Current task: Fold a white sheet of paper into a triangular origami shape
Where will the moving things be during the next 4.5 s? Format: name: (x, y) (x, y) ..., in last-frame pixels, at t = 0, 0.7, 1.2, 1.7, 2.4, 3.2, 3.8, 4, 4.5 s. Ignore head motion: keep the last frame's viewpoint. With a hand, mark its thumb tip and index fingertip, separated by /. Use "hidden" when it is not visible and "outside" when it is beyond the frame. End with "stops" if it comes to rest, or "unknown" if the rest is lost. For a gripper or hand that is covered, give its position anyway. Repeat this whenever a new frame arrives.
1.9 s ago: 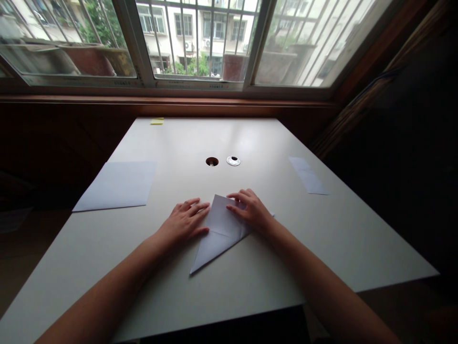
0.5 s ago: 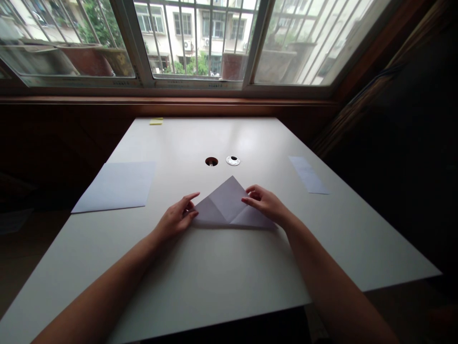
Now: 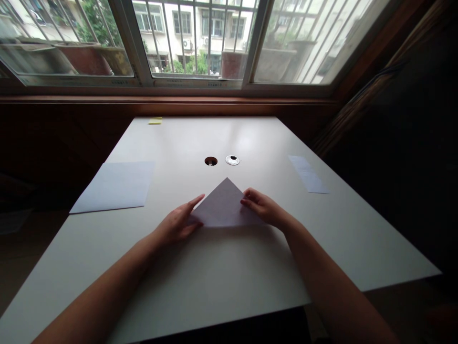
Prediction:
folded white paper triangle: (228, 207) (222, 208) (220, 210) (220, 209) (224, 209) (224, 209) (217, 204) (219, 203) (222, 206)
left hand: (199, 224)/(202, 196) (195, 214)/(192, 189) (193, 215)/(199, 200) (203, 221)/(211, 211) (213, 228)/(223, 216) (214, 226)/(219, 211) stops
right hand: (242, 201)/(244, 202) (238, 200)/(239, 199) (237, 201)/(237, 201) (236, 200)/(236, 200) (236, 200)/(238, 199) (235, 200)/(239, 199) (227, 220)/(221, 210) (226, 229)/(219, 211) (231, 245)/(221, 225)

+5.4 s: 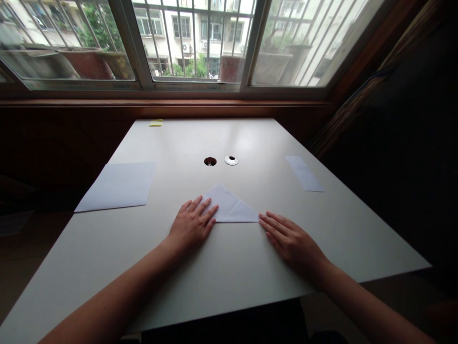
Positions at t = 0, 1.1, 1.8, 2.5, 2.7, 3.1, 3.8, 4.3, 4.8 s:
left hand: (214, 221)/(219, 207) (214, 221)/(219, 207) (213, 225)/(217, 211) (208, 224)/(217, 218) (206, 224)/(219, 219) (217, 236)/(227, 223) (202, 226)/(205, 218) (180, 229)/(187, 218) (179, 231)/(181, 218)
right hand: (270, 236)/(258, 220) (267, 223)/(261, 214) (268, 225)/(262, 217) (262, 228)/(253, 220) (243, 235)/(232, 223) (238, 235)/(226, 219) stops

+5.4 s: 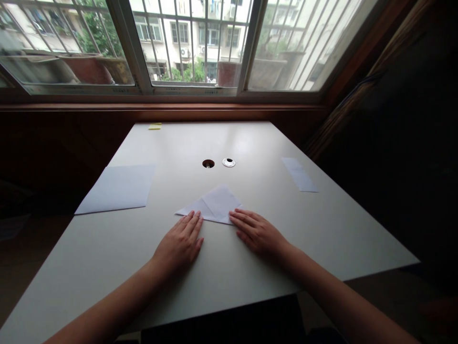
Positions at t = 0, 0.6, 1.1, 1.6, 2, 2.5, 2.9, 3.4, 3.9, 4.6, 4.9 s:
folded white paper triangle: (217, 205) (218, 206) (217, 197) (216, 196) (216, 195) (215, 196) (215, 197) (216, 197) (217, 197) (220, 200) (218, 197)
left hand: (202, 239)/(205, 218) (200, 229)/(204, 214) (235, 223)/(236, 207) (235, 221)/(235, 207) (234, 220)/(235, 208) (234, 220)/(236, 210) (233, 219)/(237, 213) (233, 216)/(237, 214) (233, 217)/(236, 214) (237, 223)/(244, 219) (232, 219)/(240, 214)
right hand: (241, 233)/(230, 217) (260, 225)/(254, 215) (258, 226)/(252, 217) (256, 223)/(251, 210) (252, 222)/(245, 213) (250, 223)/(243, 215) (249, 223)/(242, 216) (250, 222)/(243, 216) (252, 221)/(246, 216) (254, 226)/(245, 221) (261, 221)/(255, 216)

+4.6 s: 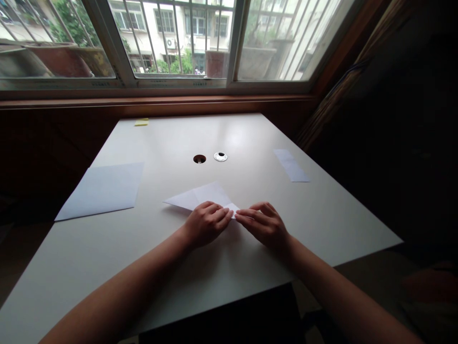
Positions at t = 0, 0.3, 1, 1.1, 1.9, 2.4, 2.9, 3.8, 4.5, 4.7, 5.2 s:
folded white paper triangle: (209, 196) (206, 193) (209, 192) (207, 188) (205, 182) (218, 189) (218, 212) (220, 216) (222, 217) (221, 220) (222, 224)
left hand: (227, 219)/(234, 214) (222, 215)/(230, 209) (220, 210)/(228, 203) (216, 204)/(222, 198) (177, 173)/(177, 175) (188, 177)/(190, 172) (207, 199)/(212, 187) (217, 205)/(218, 195) (217, 200)/(220, 194) (214, 192)/(217, 197) (217, 196)/(217, 202)
right hand: (245, 221)/(235, 216) (252, 216)/(245, 211) (243, 216)/(242, 194) (241, 215)/(243, 188) (223, 197)/(222, 198) (237, 192)/(242, 198) (237, 203)/(243, 209) (224, 198)/(223, 186) (224, 194)/(225, 195) stops

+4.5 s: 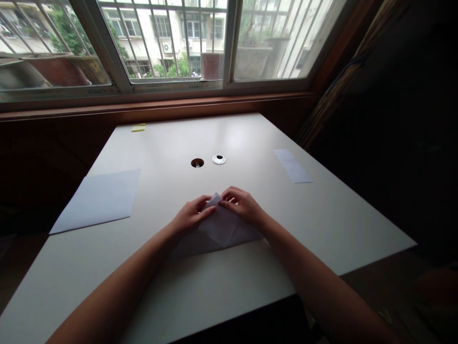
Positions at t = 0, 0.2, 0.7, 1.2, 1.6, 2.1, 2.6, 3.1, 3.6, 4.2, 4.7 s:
folded white paper triangle: (219, 227) (218, 230) (220, 235) (222, 236) (222, 236) (222, 236) (220, 236) (224, 229) (243, 205) (244, 204) (234, 206)
left hand: (214, 209)/(217, 201) (210, 201)/(214, 205) (214, 205)/(214, 211) (215, 206)/(214, 212) (215, 208)/(214, 213) (215, 208)/(214, 214) (214, 206)/(213, 213) (215, 207)/(215, 207) (210, 221)/(215, 209) (206, 203)/(204, 204) (201, 194)/(192, 194)
right hand: (220, 203)/(222, 203) (220, 204)/(222, 206) (219, 203)/(222, 206) (219, 204)/(222, 206) (219, 205)/(222, 206) (219, 204)/(222, 205) (220, 204)/(220, 199) (224, 198)/(224, 201) (250, 179)/(250, 182) (253, 178)/(253, 181) (243, 185)/(244, 188)

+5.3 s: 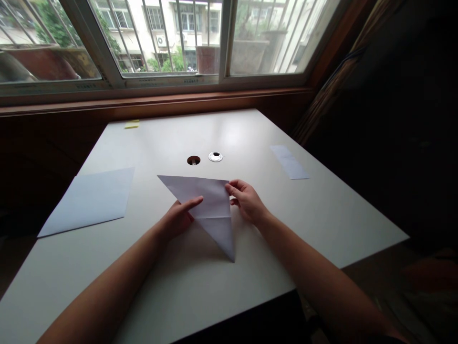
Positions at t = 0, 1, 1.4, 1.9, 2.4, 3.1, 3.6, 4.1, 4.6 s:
folded white paper triangle: (210, 204) (202, 206) (203, 205) (201, 201) (203, 202) (213, 212) (224, 218) (229, 218) (232, 216)
left hand: (203, 197)/(205, 183) (187, 188)/(174, 177) (188, 187)/(174, 174) (198, 195)/(201, 187) (201, 195)/(198, 186) (179, 186)/(179, 177) (184, 203)/(184, 194) (187, 202)/(184, 203) (191, 205)/(186, 208)
right hand: (228, 186)/(228, 188) (225, 194)/(226, 197) (227, 193)/(227, 198) (226, 191)/(225, 193) (224, 190)/(224, 193) (229, 194)/(230, 198) (235, 196)/(236, 198) (237, 195)/(237, 197) (235, 192)/(237, 194)

